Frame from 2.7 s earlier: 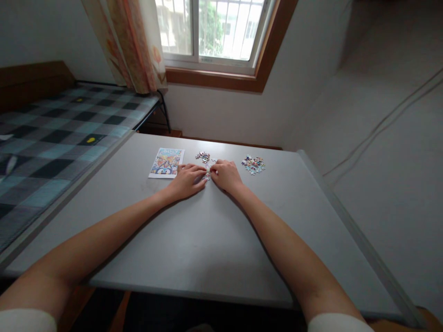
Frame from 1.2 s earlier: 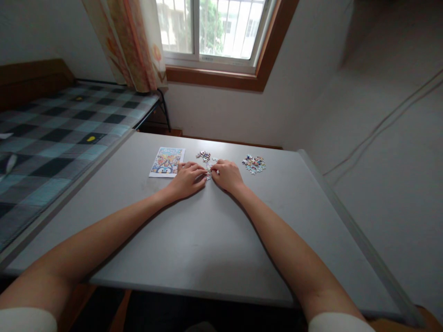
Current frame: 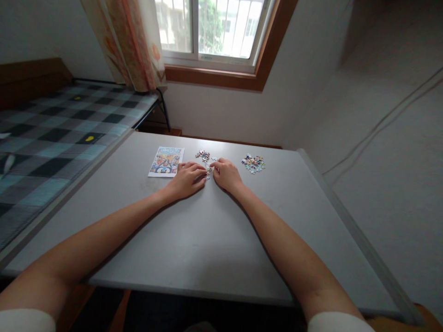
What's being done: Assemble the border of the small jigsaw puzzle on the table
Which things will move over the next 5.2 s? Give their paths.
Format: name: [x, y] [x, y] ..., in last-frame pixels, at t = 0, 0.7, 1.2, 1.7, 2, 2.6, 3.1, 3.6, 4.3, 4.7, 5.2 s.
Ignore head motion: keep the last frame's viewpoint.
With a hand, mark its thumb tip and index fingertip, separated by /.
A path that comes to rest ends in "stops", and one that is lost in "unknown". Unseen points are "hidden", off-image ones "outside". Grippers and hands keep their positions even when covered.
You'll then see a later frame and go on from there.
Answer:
right hand: [214, 168]/[210, 168] [214, 169]/[209, 171] [212, 170]/[208, 172] [213, 170]/[208, 173] [215, 169]/[209, 172] [215, 169]/[210, 172] [216, 169]/[210, 171] [216, 168]/[210, 171] [216, 167]/[208, 168] [212, 168]/[206, 166] [232, 159]/[224, 158]

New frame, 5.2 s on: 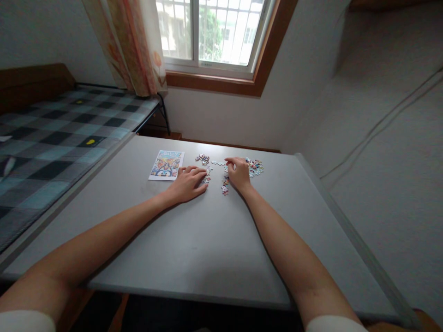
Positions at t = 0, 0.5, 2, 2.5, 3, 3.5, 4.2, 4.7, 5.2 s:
right hand: [231, 163]/[224, 161] [227, 166]/[220, 164] [231, 170]/[224, 167] [234, 169]/[228, 169] stops

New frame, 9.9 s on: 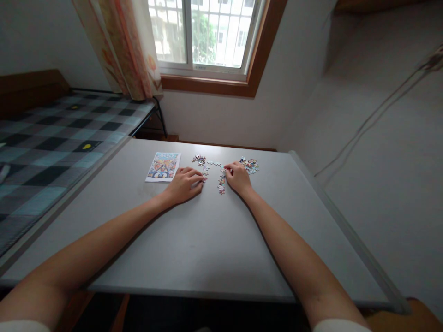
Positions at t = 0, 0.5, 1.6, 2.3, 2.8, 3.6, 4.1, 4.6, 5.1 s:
left hand: [202, 184]/[206, 181] [202, 183]/[206, 180] [201, 181]/[202, 182] [197, 179]/[196, 181] [197, 182]/[190, 189] [198, 183]/[190, 189] [198, 183]/[195, 182] [201, 182]/[199, 181] [201, 183]/[199, 182]

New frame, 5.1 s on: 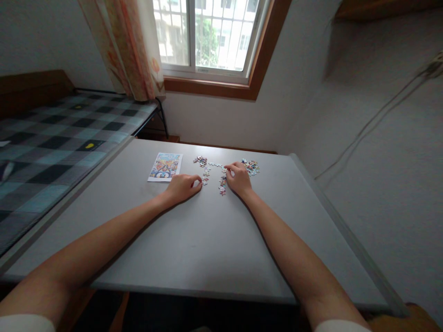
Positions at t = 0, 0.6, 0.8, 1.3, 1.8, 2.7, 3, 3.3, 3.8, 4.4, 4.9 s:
small jigsaw puzzle piece: hidden hidden hidden hidden [205, 160] [206, 160] [207, 157] [218, 160] [227, 169] stops
right hand: [228, 171]/[222, 169] [211, 183]/[204, 177] [214, 169]/[209, 166] [205, 162]/[204, 157] [206, 162]/[203, 160] [205, 164]/[206, 160] [205, 159]/[208, 157] [217, 160]/[218, 159] [226, 169]/[227, 168] stops

